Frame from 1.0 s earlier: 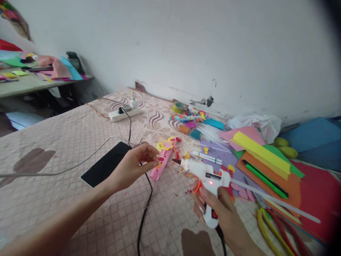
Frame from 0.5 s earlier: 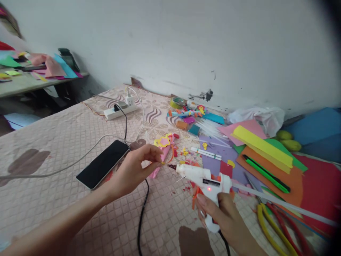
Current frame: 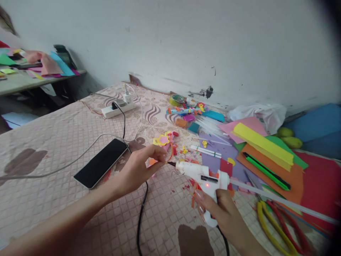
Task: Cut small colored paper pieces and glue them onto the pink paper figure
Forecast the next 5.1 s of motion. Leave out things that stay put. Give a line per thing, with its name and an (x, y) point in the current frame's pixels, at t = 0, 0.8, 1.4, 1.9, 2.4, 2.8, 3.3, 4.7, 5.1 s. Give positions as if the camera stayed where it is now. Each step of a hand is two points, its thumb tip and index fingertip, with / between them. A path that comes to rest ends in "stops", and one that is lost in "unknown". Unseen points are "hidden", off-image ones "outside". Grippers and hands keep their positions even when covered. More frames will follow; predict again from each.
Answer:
white hot glue gun: (206, 178) (204, 179) (203, 179) (203, 177) (203, 177) (202, 177) (206, 175) (209, 170) (210, 170)
small yellow paper piece: hidden hidden hidden hidden (166, 164) (166, 164) (165, 165) (171, 159) (171, 158)
left hand: (162, 163)/(165, 156) (162, 162)/(168, 156) (162, 163)/(168, 157) (162, 163)/(168, 157) (164, 165)/(167, 156) (163, 165)/(165, 156) (164, 166)/(164, 157) (167, 160)/(170, 149) (168, 159)/(171, 148)
right hand: (197, 189)/(202, 205) (197, 186)/(206, 206) (194, 187)/(200, 206) (195, 187)/(202, 206) (194, 187)/(201, 205) (193, 187)/(199, 205) (197, 184)/(202, 202) (201, 179)/(204, 193) (202, 179)/(204, 192)

